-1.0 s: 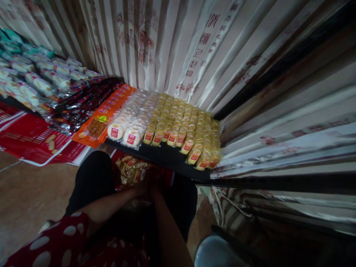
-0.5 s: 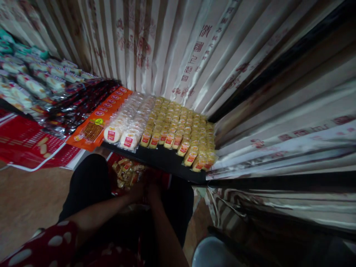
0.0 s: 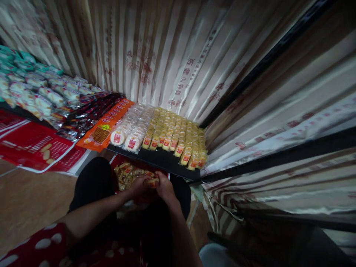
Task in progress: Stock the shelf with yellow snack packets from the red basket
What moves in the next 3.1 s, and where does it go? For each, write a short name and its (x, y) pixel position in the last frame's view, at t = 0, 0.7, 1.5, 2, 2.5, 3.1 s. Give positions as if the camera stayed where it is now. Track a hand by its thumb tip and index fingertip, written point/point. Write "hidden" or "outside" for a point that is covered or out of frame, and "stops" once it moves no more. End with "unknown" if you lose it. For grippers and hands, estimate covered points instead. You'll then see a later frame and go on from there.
yellow snack packet with red label: (152, 182) (161, 179) (177, 155) (180, 155) (181, 154) (182, 150)
left hand: (150, 184)/(152, 181) (158, 182)/(158, 177) (175, 155)/(174, 150) (178, 154)/(178, 150) stops
right hand: (158, 182)/(155, 173) (163, 179)/(163, 172) (177, 169)/(176, 160) (180, 167)/(180, 158) (179, 166)/(180, 156) (178, 164)/(179, 155)

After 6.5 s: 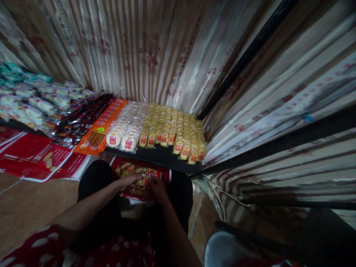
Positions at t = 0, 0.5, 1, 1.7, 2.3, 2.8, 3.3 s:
yellow snack packet with red label: hidden (150, 172) (161, 157) (172, 145) (171, 145) stops
left hand: (145, 178)/(144, 180) (150, 171)/(148, 168) (160, 154)/(160, 146) (171, 142)/(174, 137) (169, 149)/(169, 144) (169, 150)/(170, 148) (172, 148)/(171, 148)
right hand: (150, 180)/(148, 177) (155, 173)/(155, 172) (166, 164)/(164, 161) (174, 157)/(174, 149) stops

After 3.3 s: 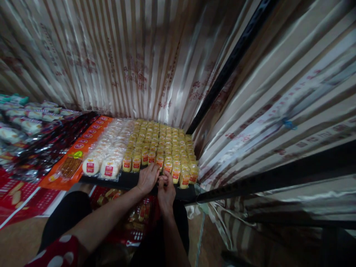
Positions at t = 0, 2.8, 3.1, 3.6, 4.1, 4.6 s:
yellow snack packet with red label: hidden (131, 207) (131, 212) (137, 209) (147, 184) (155, 172)
left hand: (159, 171)/(159, 169) (128, 212)/(129, 212) (123, 217)/(126, 218) (131, 213)/(132, 216) (142, 189)/(143, 184) (151, 173)/(152, 167)

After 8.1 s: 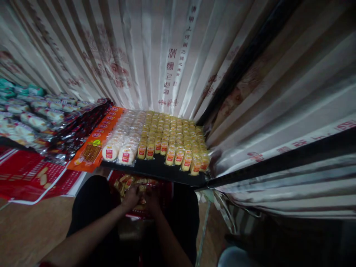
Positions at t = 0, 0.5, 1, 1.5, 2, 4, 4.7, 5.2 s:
yellow snack packet with red label: (142, 191) (152, 167) (162, 152) stops
left hand: (139, 193)/(142, 187) (148, 172)/(149, 164) (159, 155)/(159, 146) (160, 155)/(160, 149) (162, 156)/(162, 154) (132, 200)/(137, 198) (135, 188)/(136, 185) (143, 189)/(143, 183)
right hand: (145, 193)/(141, 188) (156, 175)/(157, 166) (172, 167)/(169, 158) stops

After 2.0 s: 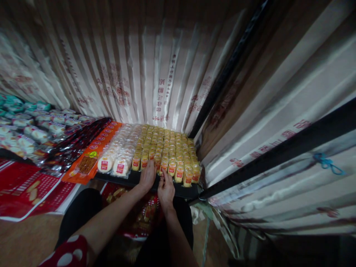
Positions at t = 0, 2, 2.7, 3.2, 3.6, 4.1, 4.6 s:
yellow snack packet with red label: hidden hidden (136, 201) (139, 199) (139, 198) (143, 195) (149, 183)
left hand: (155, 168)/(155, 165) (124, 216)/(130, 214) (127, 201)/(129, 197) (134, 200)/(135, 194) (134, 196)/(135, 191) (139, 192)/(140, 181) (147, 181)/(146, 174)

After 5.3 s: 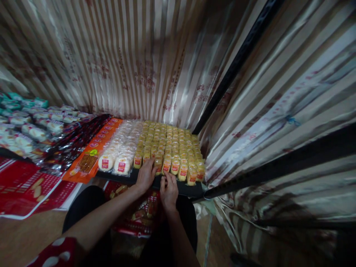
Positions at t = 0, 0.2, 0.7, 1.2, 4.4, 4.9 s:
yellow snack packet with red label: hidden hidden hidden hidden (136, 204) (141, 191)
left hand: (156, 167)/(157, 158) (155, 166)/(155, 158) (156, 170)/(157, 167) (156, 170)/(157, 166) (139, 206)/(134, 206) (138, 187)/(139, 182)
right hand: (164, 178)/(163, 171) (165, 178)/(165, 169) (166, 178)/(167, 168) (165, 179)/(167, 168) (140, 210)/(138, 203) (142, 196)/(144, 188)

